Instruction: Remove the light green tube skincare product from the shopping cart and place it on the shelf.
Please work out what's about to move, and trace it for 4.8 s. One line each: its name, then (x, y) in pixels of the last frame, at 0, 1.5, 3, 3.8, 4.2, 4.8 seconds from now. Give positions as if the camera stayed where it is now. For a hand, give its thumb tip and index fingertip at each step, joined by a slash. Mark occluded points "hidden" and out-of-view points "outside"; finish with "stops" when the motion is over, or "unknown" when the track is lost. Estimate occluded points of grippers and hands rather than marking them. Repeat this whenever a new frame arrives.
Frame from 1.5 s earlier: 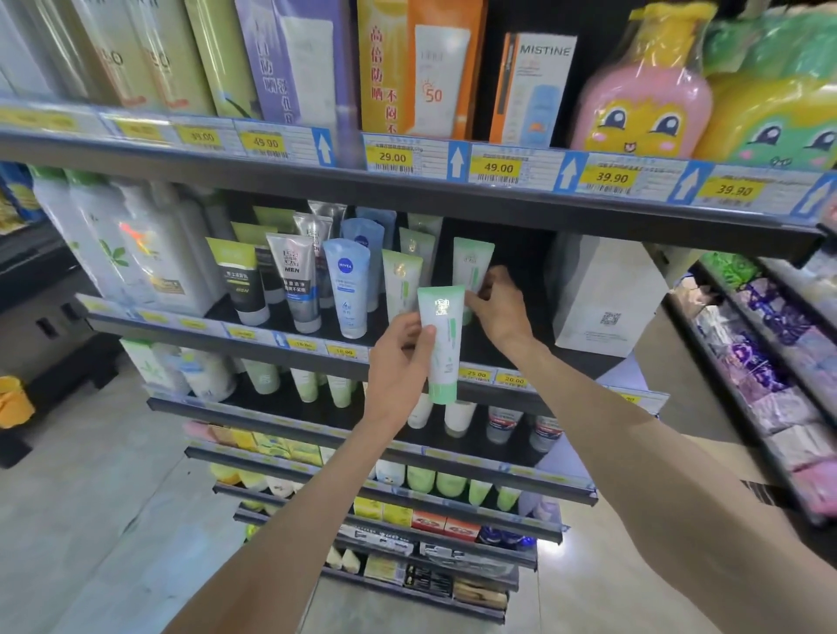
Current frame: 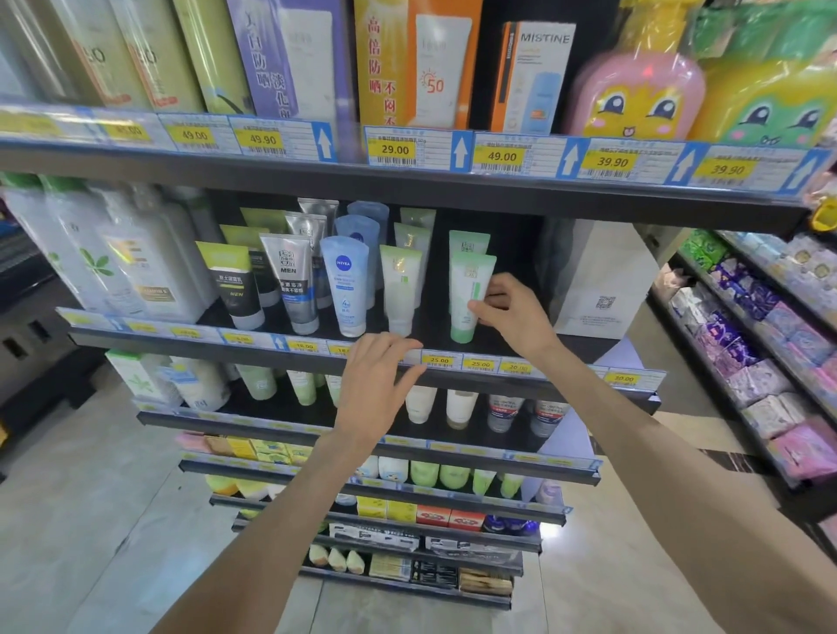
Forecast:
light green tube with green cap: (467, 295) (540, 326) hidden hidden hidden hidden
left hand: (418, 364)/(414, 346) (762, 582)/(737, 509) outside outside outside outside
right hand: (469, 306)/(478, 288) (836, 601)/outside outside outside outside outside

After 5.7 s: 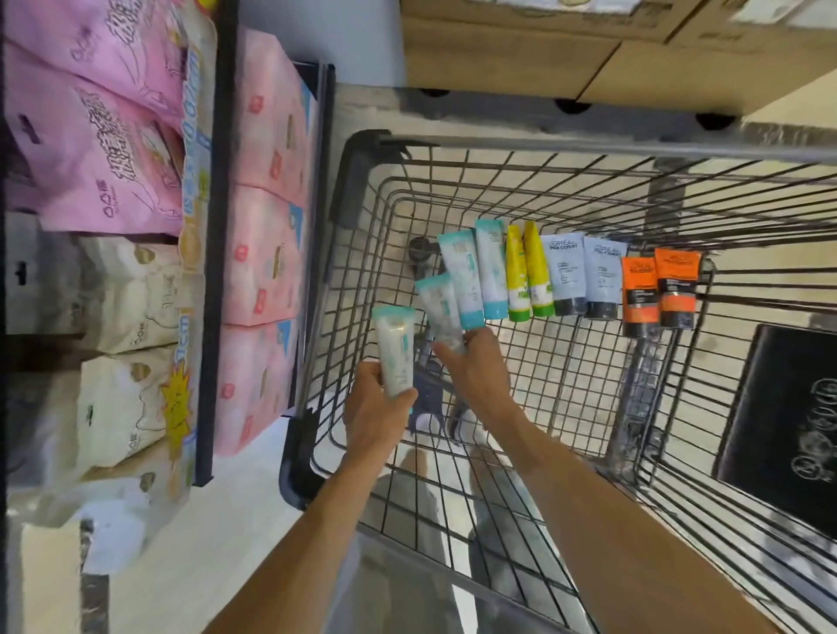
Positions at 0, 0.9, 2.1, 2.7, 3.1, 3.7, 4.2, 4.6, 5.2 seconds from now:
teal and white tube: (395, 350) (452, 373) outside hidden hidden hidden hidden hidden hidden
teal and white tube: (441, 311) (557, 406) hidden hidden hidden hidden hidden hidden hidden
left hand: (411, 388)/(387, 370) (460, 426)/(434, 395) outside outside unknown
right hand: (434, 344)/(459, 340) (540, 430)/(569, 410) outside outside unknown

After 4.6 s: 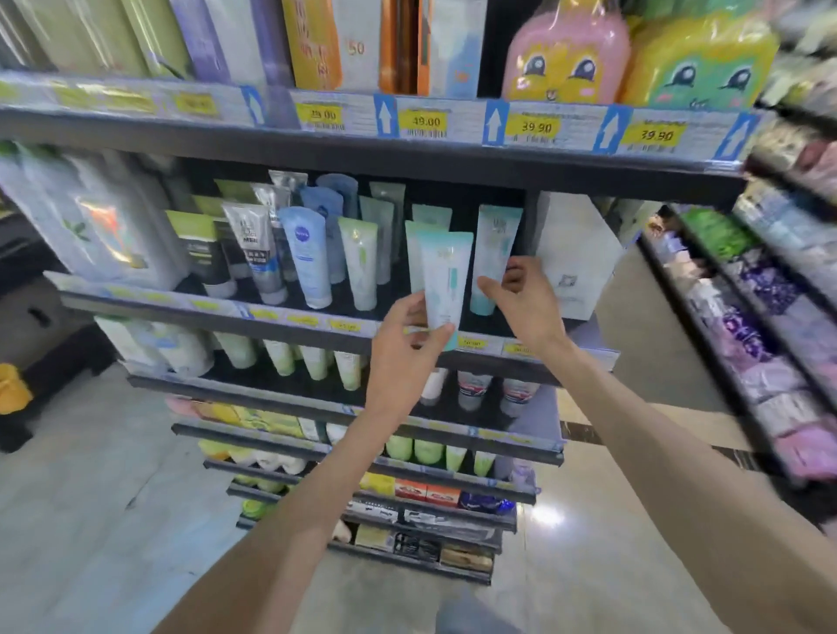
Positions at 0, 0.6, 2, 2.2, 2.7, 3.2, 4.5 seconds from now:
teal and white tube: (445, 285) (427, 300) (443, 270) (465, 250) (469, 256) (464, 242) (595, 302)
teal and white tube: (493, 258) (475, 233) (477, 212) stops
left hand: (448, 322)/(430, 294) (439, 338)/(420, 309) (453, 322)/(442, 287) (411, 326)/(405, 301) (393, 340)/(390, 316) (393, 338)/(390, 315) outside/(832, 538)
right hand: (482, 278)/(502, 269) (463, 260)/(483, 247) (466, 288)/(469, 274) (483, 261)/(490, 247) (468, 284)/(487, 265) (465, 269)/(481, 256) outside

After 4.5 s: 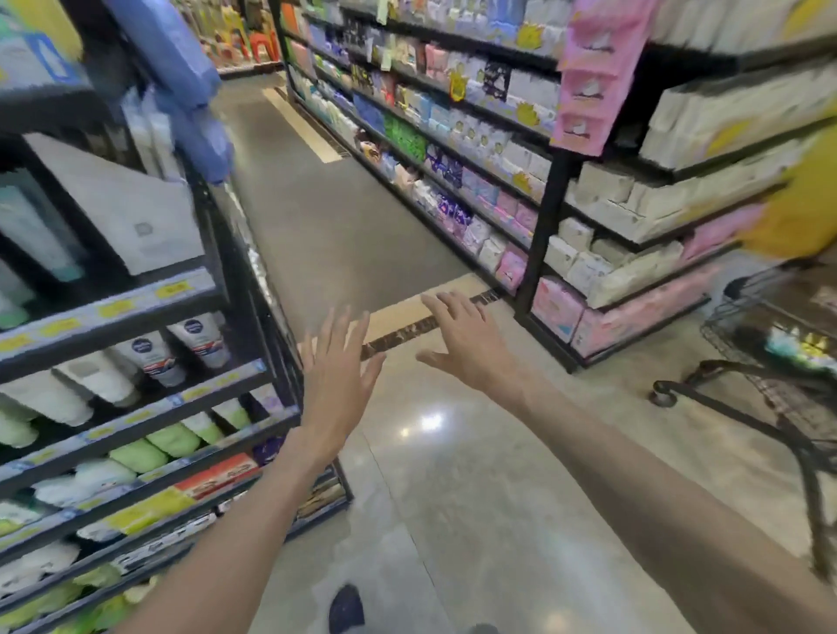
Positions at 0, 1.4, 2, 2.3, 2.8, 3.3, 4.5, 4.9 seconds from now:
teal and white tube: (779, 345) (779, 345) (779, 345) (779, 345) (769, 336) (748, 319) (791, 305) outside
teal and white tube: (791, 346) (791, 346) (791, 346) (791, 346) (791, 346) (785, 341) (816, 341) outside
left hand: (379, 351)/(362, 314) (833, 292)/(831, 280) outside/(831, 280) (816, 299)/(811, 296) (786, 339)/(768, 335) (760, 322)/(754, 315) (800, 304)/(792, 298) outside
right hand: (418, 355)/(428, 298) outside outside outside (807, 346)/(825, 353) (787, 332)/(799, 338) (818, 324)/(830, 333) outside

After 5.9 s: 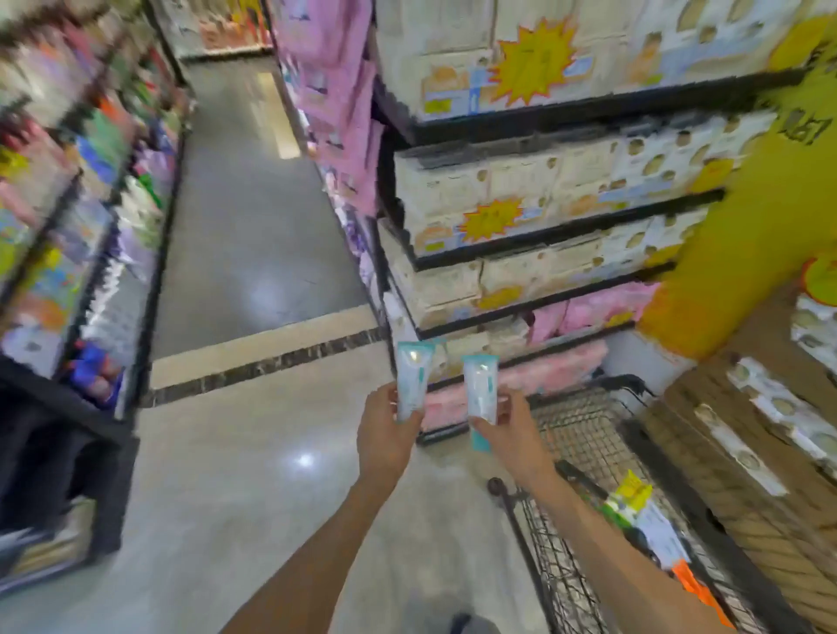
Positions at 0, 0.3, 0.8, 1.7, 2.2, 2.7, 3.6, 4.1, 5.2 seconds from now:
teal and white tube: (413, 379) (204, 446) outside outside outside outside outside outside outside
teal and white tube: (481, 399) (286, 427) outside outside outside outside outside outside outside
left hand: (424, 406)/(399, 386) (227, 472)/(191, 458) outside outside outside outside outside outside outside
right hand: (471, 421)/(491, 398) (282, 457)/(299, 424) outside outside outside outside outside outside outside

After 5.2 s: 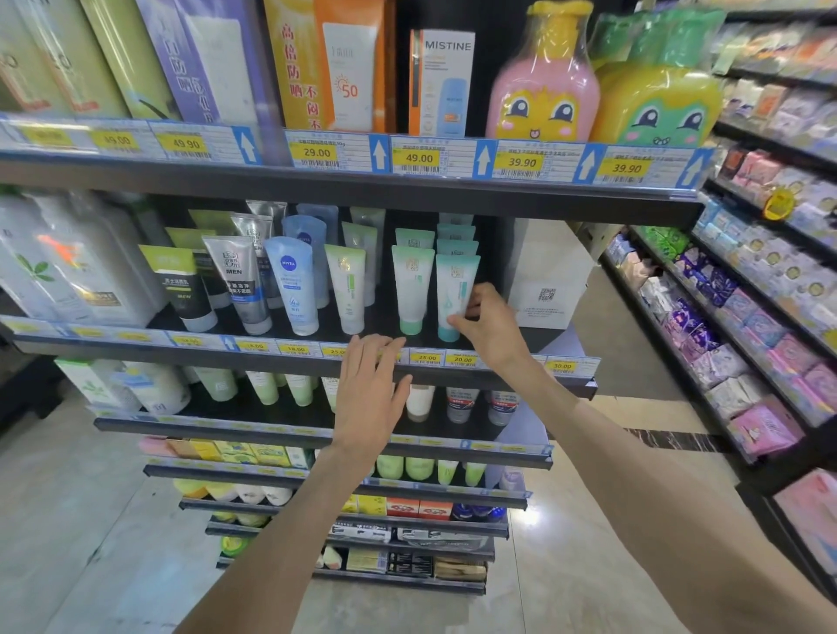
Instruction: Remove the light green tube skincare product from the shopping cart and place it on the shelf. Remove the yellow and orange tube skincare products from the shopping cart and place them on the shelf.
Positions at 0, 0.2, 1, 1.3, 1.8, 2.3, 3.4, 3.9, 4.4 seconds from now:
left hand: (402, 374)/(395, 340) (402, 377)/(395, 341) (517, 463)/(513, 409) (710, 595)/(703, 529) outside outside outside outside outside
right hand: (451, 319)/(463, 298) (451, 318)/(463, 298) (570, 473)/(606, 414) outside/(824, 569) outside outside outside outside outside

